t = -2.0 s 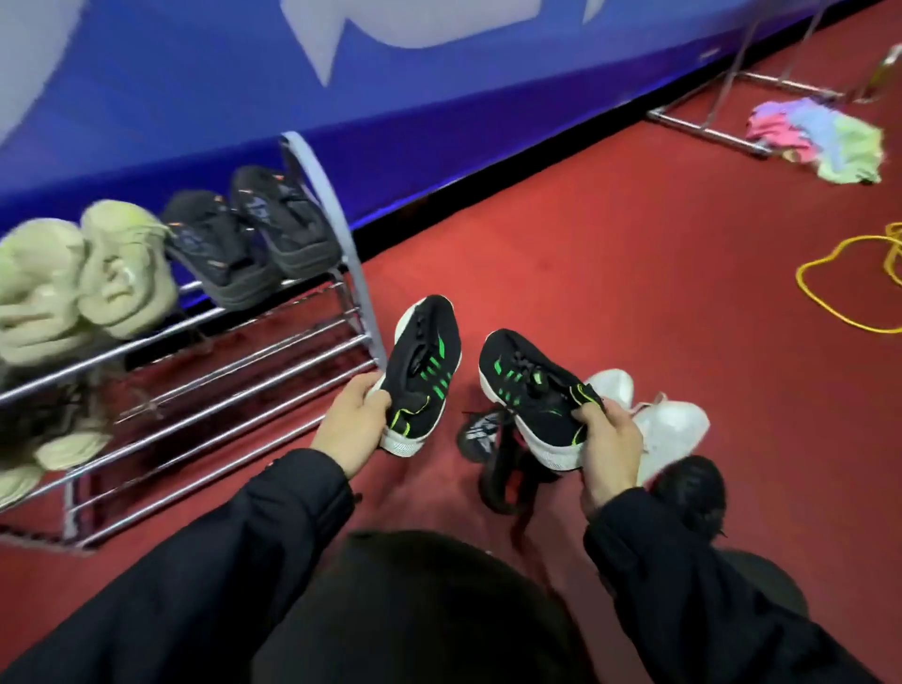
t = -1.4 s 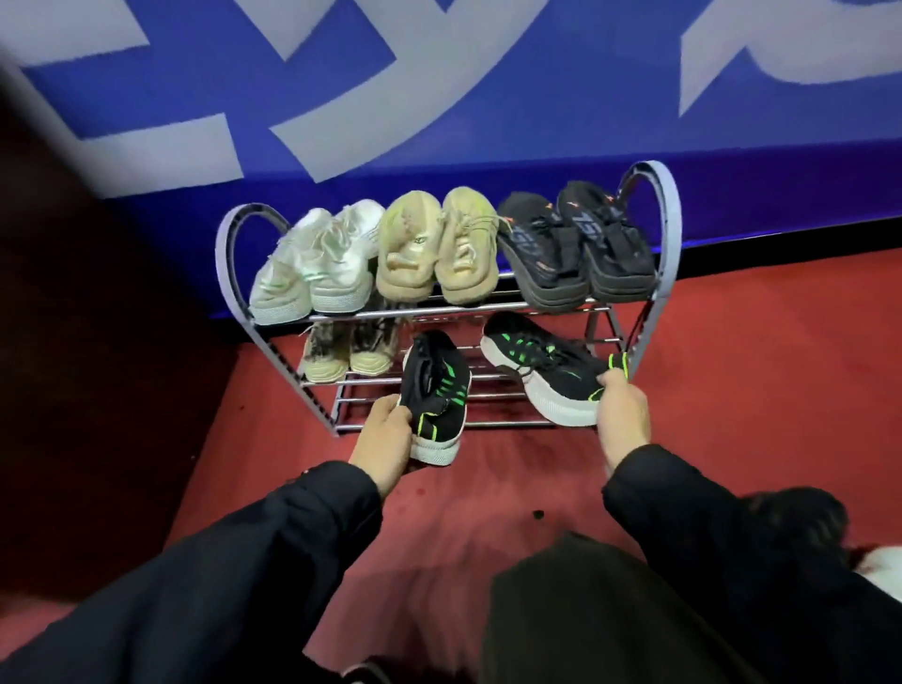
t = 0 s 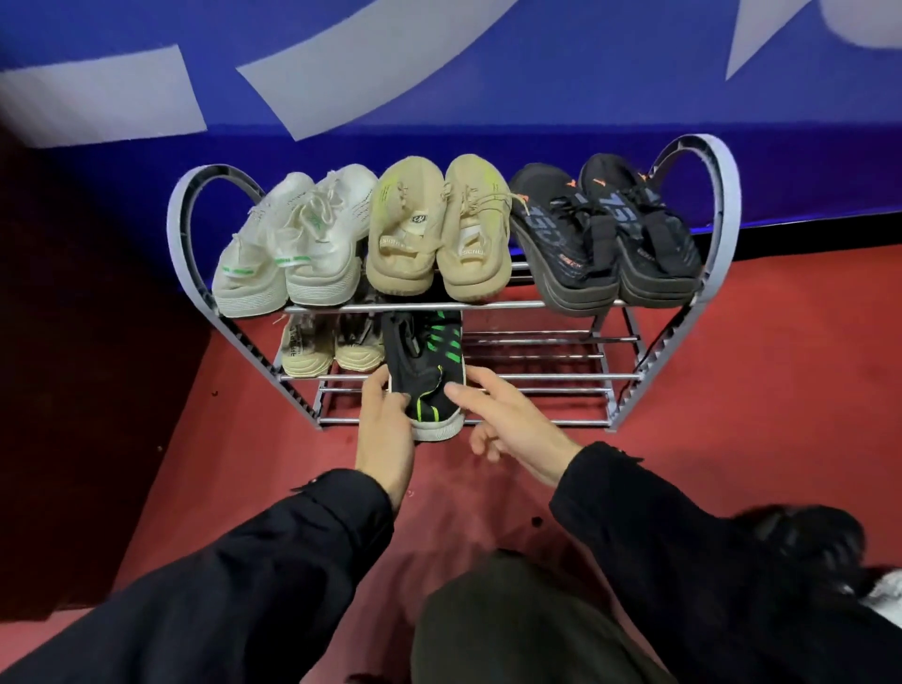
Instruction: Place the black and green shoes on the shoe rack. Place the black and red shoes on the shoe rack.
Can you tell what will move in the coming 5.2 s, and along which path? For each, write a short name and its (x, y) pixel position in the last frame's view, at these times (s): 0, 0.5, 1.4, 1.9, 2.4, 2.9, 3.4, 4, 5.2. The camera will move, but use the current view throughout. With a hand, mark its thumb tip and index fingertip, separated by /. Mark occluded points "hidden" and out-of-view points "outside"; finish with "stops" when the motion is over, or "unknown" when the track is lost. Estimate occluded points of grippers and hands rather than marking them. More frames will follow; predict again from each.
black and green sneaker: (426, 368) (502, 339) (488, 336) stops
black and red shoe: (817, 537) (817, 537) (817, 537) (791, 582) (794, 583) (795, 630) (818, 608) (667, 469) (557, 415)
black and red shoe: outside outside outside outside outside outside outside (842, 639) (672, 462)
left hand: (405, 402)/(411, 367) (452, 355)/(455, 364) (589, 422)/(589, 435) (711, 578)/(714, 585) (702, 601)/(693, 599) (720, 627)/(726, 616) (725, 620)/(742, 595) (612, 526)/(620, 494) (510, 464)/(514, 443)
right hand: (449, 382)/(445, 374) (518, 360)/(534, 347) (653, 468)/(644, 471) (727, 616)/(751, 603) (709, 642)/(715, 619) (798, 674)/(805, 648) outside outside/(877, 637) (723, 530)/(694, 466)

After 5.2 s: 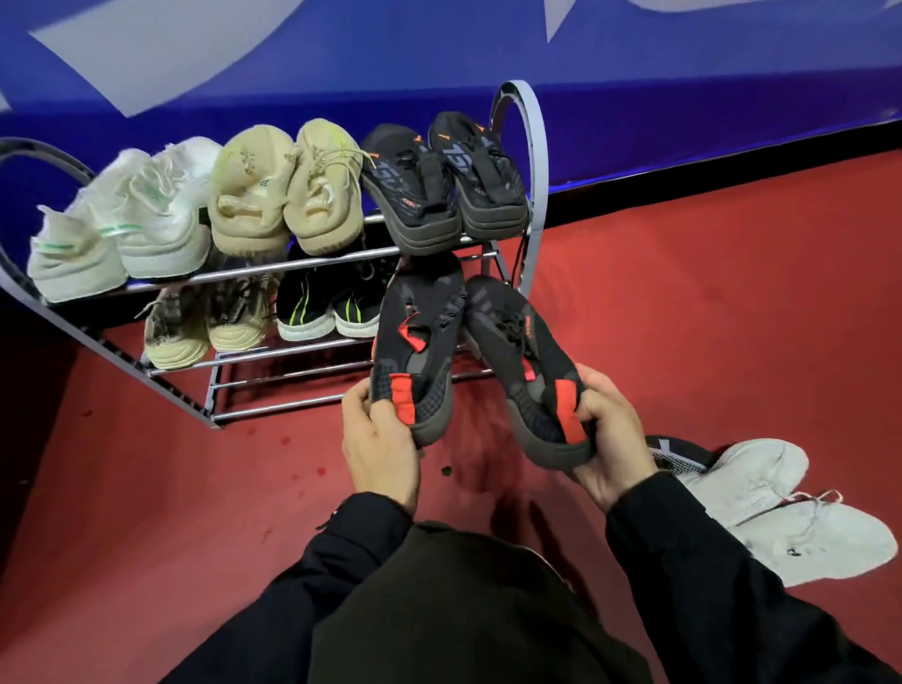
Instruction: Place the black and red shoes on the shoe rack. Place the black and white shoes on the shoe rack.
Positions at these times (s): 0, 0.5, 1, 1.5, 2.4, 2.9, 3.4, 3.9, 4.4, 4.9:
black and red shoe: (419, 346) (409, 309) (424, 292) stops
black and red shoe: (526, 371) (478, 311) (484, 304) (483, 298) (484, 290) stops
black and white patterned shoe: (676, 457) (676, 457) (676, 457) (676, 457) (676, 457) (676, 457) (676, 457) (676, 457) (619, 462) (798, 580)
left hand: (380, 399)/(387, 382) (394, 316)/(394, 312) (442, 303)/(399, 283) (439, 315)/(389, 274) (425, 316)/(390, 285) (425, 317)/(392, 282) (493, 407)/(484, 376) (580, 509)/(577, 489) (572, 452)/(555, 462) (738, 570)/(723, 563)
right hand: (570, 418)/(553, 376) (489, 338)/(502, 311) (491, 311)/(513, 309) (493, 310)/(489, 311) (501, 282)/(516, 276) (480, 305)/(490, 285) (536, 415)/(533, 380) (621, 477)/(607, 505) (600, 478)/(592, 493) outside

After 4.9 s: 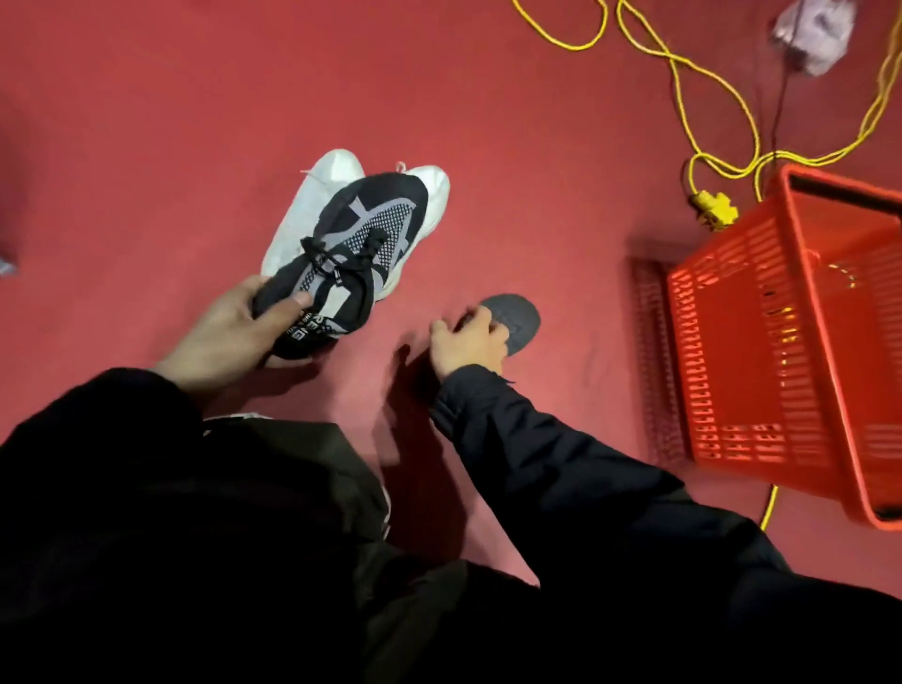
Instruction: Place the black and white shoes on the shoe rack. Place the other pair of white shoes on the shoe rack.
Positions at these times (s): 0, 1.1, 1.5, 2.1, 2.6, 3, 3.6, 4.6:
black and white patterned shoe: (342, 262) outside outside outside outside outside stops
black and white patterned shoe: (493, 331) (88, 234) outside outside outside outside outside outside
white lace-up sneaker: (310, 212) (310, 212) (310, 212) (310, 212) (310, 212) (310, 212) (310, 212) (306, 230)
left hand: (314, 291)/(312, 293) outside outside outside outside outside outside (91, 401)/(97, 396)
right hand: (435, 323)/(462, 320) (162, 248)/(157, 244) outside outside outside outside outside (299, 306)/(308, 266)

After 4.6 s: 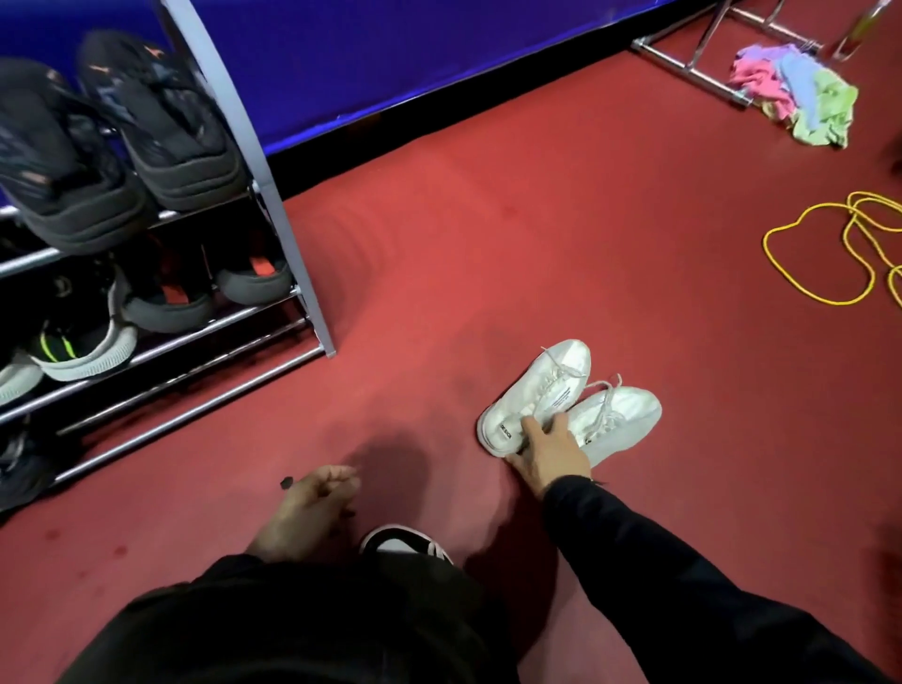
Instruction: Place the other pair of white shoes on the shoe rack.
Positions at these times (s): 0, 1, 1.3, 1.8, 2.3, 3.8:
white lace-up sneaker: (534, 398) (449, 491) (393, 496) (199, 428) (101, 438) (100, 432)
white lace-up sneaker: (609, 426) (512, 409) (513, 403) (358, 429) (225, 422) (116, 400)
left hand: (353, 482)/(359, 481) (402, 486)/(387, 480) (328, 485)/(328, 503) (190, 509)/(182, 514) (83, 479)/(101, 477) (108, 447)/(63, 434)
right hand: (504, 458)/(523, 426) (512, 418)/(517, 445) (493, 407)/(504, 431) (392, 422)/(394, 417) (264, 436)/(268, 412) (149, 381)/(173, 397)

